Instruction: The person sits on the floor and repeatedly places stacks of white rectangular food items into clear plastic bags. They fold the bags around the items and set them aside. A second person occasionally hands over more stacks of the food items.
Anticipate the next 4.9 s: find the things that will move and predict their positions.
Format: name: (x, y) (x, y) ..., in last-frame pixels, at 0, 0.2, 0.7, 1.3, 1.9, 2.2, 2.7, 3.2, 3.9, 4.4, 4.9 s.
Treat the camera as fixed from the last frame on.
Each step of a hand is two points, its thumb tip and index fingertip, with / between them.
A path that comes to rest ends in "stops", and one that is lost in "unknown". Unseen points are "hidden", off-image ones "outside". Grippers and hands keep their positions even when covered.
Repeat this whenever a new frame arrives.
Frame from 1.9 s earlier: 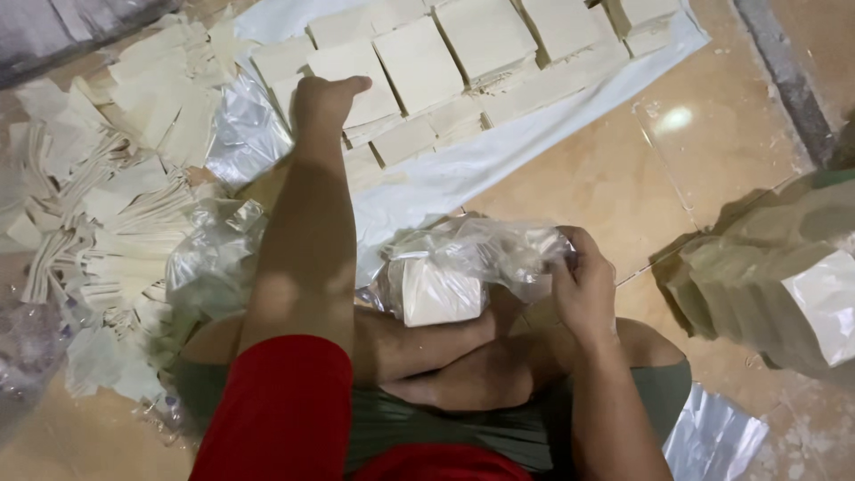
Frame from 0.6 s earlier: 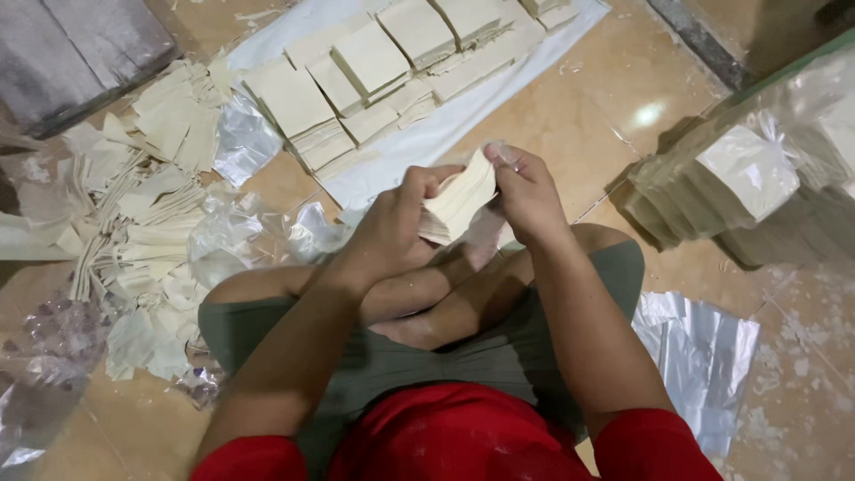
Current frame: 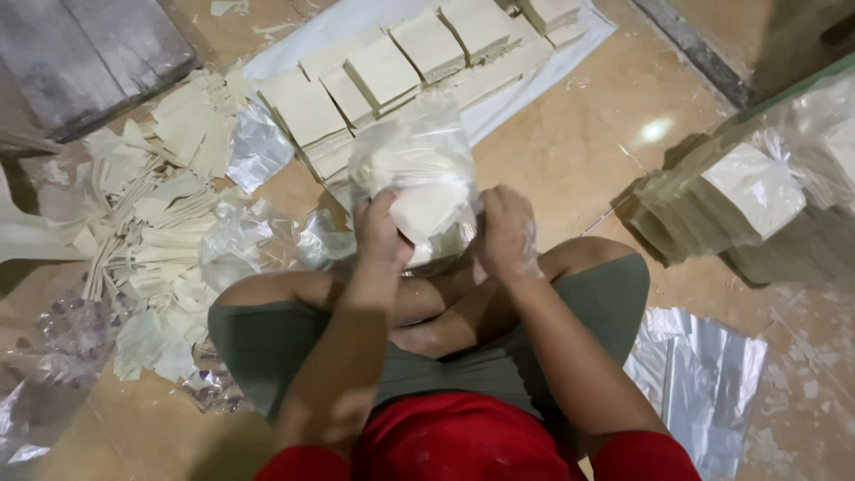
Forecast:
stack of white square wrappers: (427, 200) (405, 184) (428, 222) (406, 231) (410, 226) (415, 246) (409, 243) (404, 240) (407, 226) (412, 240) (418, 231)
clear plastic bag: (414, 160) (401, 177) (419, 218) (393, 220) (408, 226) (415, 238) (429, 251) (405, 234) (410, 223) (413, 232) (417, 223)
left hand: (399, 181)/(395, 181) (390, 182)/(379, 169) (422, 223)/(422, 212) (367, 191)/(363, 171) (393, 180)/(404, 179) (408, 223)/(438, 187) (421, 220)/(415, 226) (421, 195)/(430, 201) (418, 263)/(417, 191) (427, 219)/(411, 205) (370, 202)/(368, 210)
right hand: (484, 211)/(483, 210) (449, 250)/(445, 253) (429, 262)/(417, 278) (428, 248)/(423, 265) (419, 237)/(430, 249) (424, 210)/(408, 177) (428, 218)/(424, 193) (424, 199)/(423, 189) (428, 196)/(423, 189) (419, 185)/(433, 203) (460, 197)/(466, 196)

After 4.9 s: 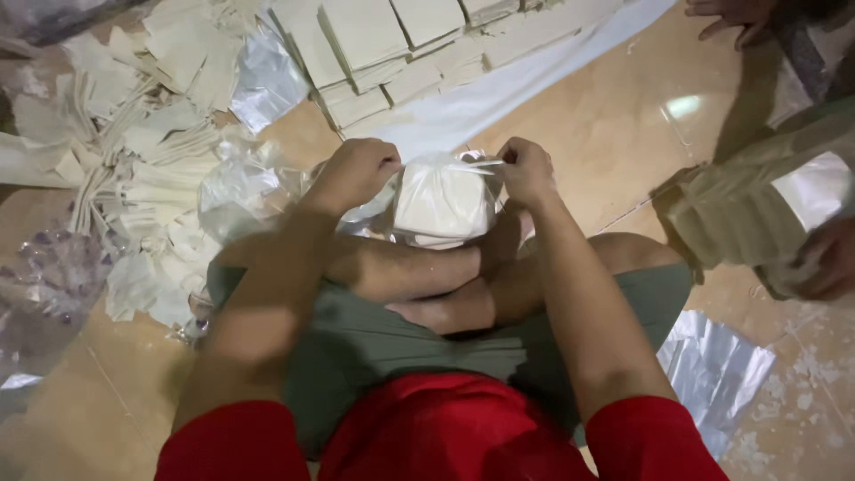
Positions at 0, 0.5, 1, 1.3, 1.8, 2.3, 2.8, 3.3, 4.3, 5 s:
clear plastic bag: (444, 191) (444, 200) (448, 208) (437, 200) (442, 196) (454, 196) (444, 208) (449, 193) stops
bunch of clear plastic bags: (267, 80) (267, 80) (267, 80) (267, 80) (267, 80) (267, 80) (267, 80) (267, 80) (253, 48) (304, 149)
left hand: (395, 162)/(391, 170) (440, 171)/(454, 159) (438, 162)/(441, 158) (441, 153)/(445, 161) (438, 183)/(426, 153) (440, 181)/(429, 175) (451, 248)/(460, 165) (379, 204)/(383, 175) (299, 120)/(273, 77) (324, 164)/(314, 156)
right hand: (493, 165)/(499, 164) (454, 166)/(438, 125) (448, 159)/(442, 132) (449, 167)/(446, 149) (475, 163)/(475, 163) (484, 169)/(486, 164) (457, 189)/(470, 154) (427, 201)/(435, 159) stops

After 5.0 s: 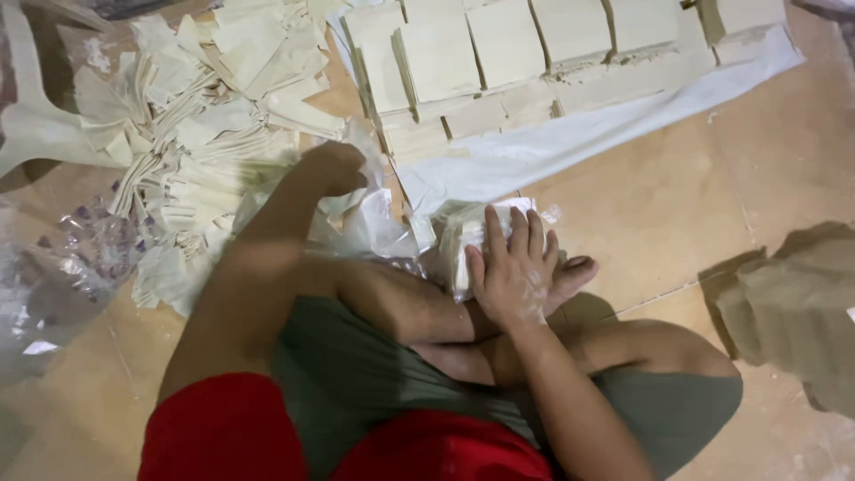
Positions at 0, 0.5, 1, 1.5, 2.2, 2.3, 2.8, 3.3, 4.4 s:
bunch of clear plastic bags: (355, 180) (444, 305) (460, 331) (441, 342) (504, 466) hidden (381, 277) (454, 265) (513, 303)
clear plastic bag: hidden hidden hidden hidden (440, 302) (427, 285) (466, 320) stops
left hand: (368, 182)/(359, 171) (381, 256)/(392, 242) (346, 225)/(358, 212) (425, 307)/(429, 193) (445, 197)/(484, 227) (371, 176)/(359, 274) (268, 140)/(286, 91) (364, 209)/(312, 166) (464, 270)/(468, 270)
right hand: (472, 250)/(490, 208) (424, 296)/(476, 219) (533, 244)/(515, 226) (468, 255)/(500, 246) (431, 267)/(449, 251) (427, 257)/(430, 272) (608, 268)/(500, 261) (525, 229)/(507, 239) (513, 278)/(520, 276)

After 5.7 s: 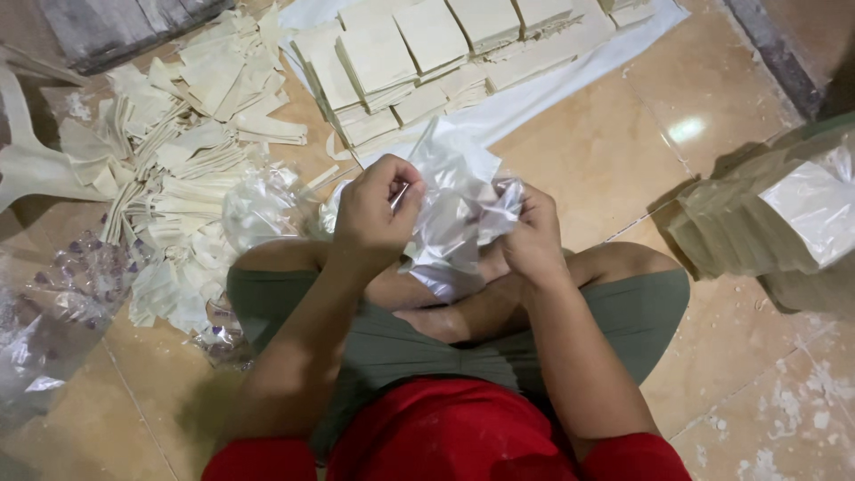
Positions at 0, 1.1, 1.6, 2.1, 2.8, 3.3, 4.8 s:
stack of white square wrappers: (377, 57) (377, 57) (377, 57) (377, 57) (378, 41) (371, 68) (472, 151)
bunch of clear plastic bags: (452, 200) (424, 172) (353, 201) (279, 188) stops
clear plastic bag: hidden (470, 199) (517, 170) (536, 152) (518, 152) (513, 147) (468, 147)
left hand: (416, 189)/(415, 187) (383, 169)/(382, 171) (325, 179)/(319, 179) (366, 75)/(345, 80) (379, 55)/(358, 49) (344, 89)/(332, 55) (424, 134)/(424, 124)
right hand: (466, 205)/(474, 206) (501, 208)/(523, 227) (562, 148)/(563, 125) (559, 150)/(565, 159) (552, 153)/(554, 153) (545, 135)/(558, 146) (450, 252)/(457, 256)

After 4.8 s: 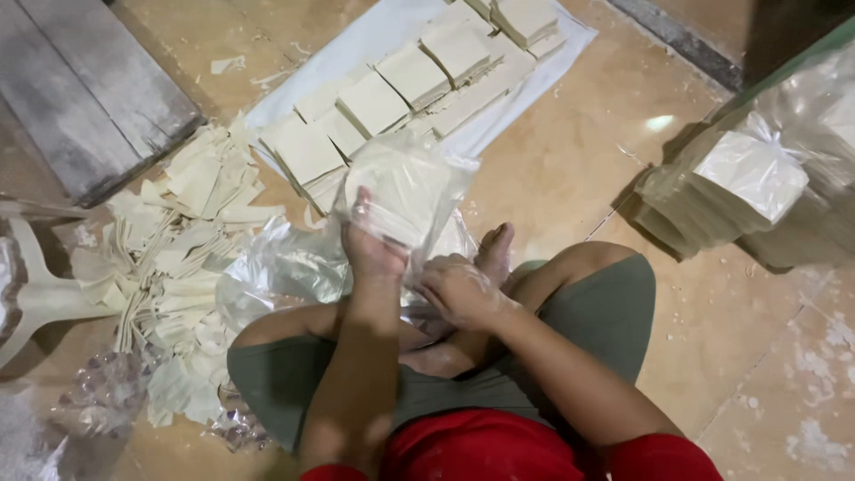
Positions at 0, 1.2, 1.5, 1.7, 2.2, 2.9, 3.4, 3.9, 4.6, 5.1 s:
stack of white square wrappers: (398, 198) (396, 231) (396, 245) (394, 244) (399, 281) (422, 278) (404, 258) (401, 255) (410, 249) (414, 253)
clear plastic bag: (407, 194) (391, 226) (391, 246) (390, 248) (395, 271) (421, 274) (403, 251) (400, 249) (411, 243) (413, 243)
left hand: (364, 192)/(363, 184) (371, 199)/(341, 161) (359, 221)/(381, 228) (332, 242)/(342, 219) (400, 244)/(415, 240) (416, 231)/(410, 246) (414, 209)/(416, 215) (410, 206)/(417, 211) (426, 280)/(415, 208) (432, 250)/(407, 217)
right hand: (417, 289)/(426, 291) (426, 246)/(423, 265) (427, 234)/(426, 251) (411, 240)/(417, 253) (401, 224)/(381, 188) (421, 236)/(419, 219) (416, 208)/(409, 203) (413, 208)/(412, 202) (422, 210)/(415, 206) (417, 201)/(430, 214)

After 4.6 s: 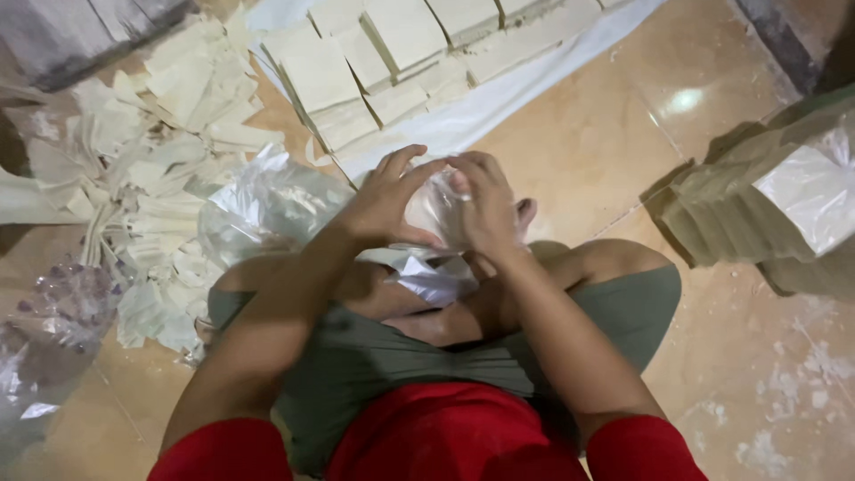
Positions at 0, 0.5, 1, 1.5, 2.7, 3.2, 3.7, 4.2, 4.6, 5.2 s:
clear plastic bag: (438, 206) (434, 201) (442, 191) (440, 201) (438, 201) (446, 200) (414, 208) (414, 208) (414, 208) hidden
clear plastic bag: (427, 277) (427, 277) (427, 277) (427, 277) (427, 277) (427, 277) (427, 277) (415, 274) (377, 224) (423, 271)
left hand: (445, 248)/(446, 162) (454, 212)/(431, 168) (397, 169)/(395, 167) (419, 155)/(429, 151) (434, 165)/(427, 159) (436, 184)/(415, 174) (375, 208)/(369, 192) (381, 252)/(386, 245) (370, 191)/(363, 175) (419, 236)/(413, 196)
right hand: (456, 168)/(447, 161) (446, 153)/(456, 169) (493, 156)/(495, 146) (443, 183)/(430, 162) (461, 152)/(459, 155) (467, 185)/(481, 169) (428, 200)/(443, 152) (424, 220)/(435, 171) (376, 292)/(404, 179) (433, 176)/(503, 191)

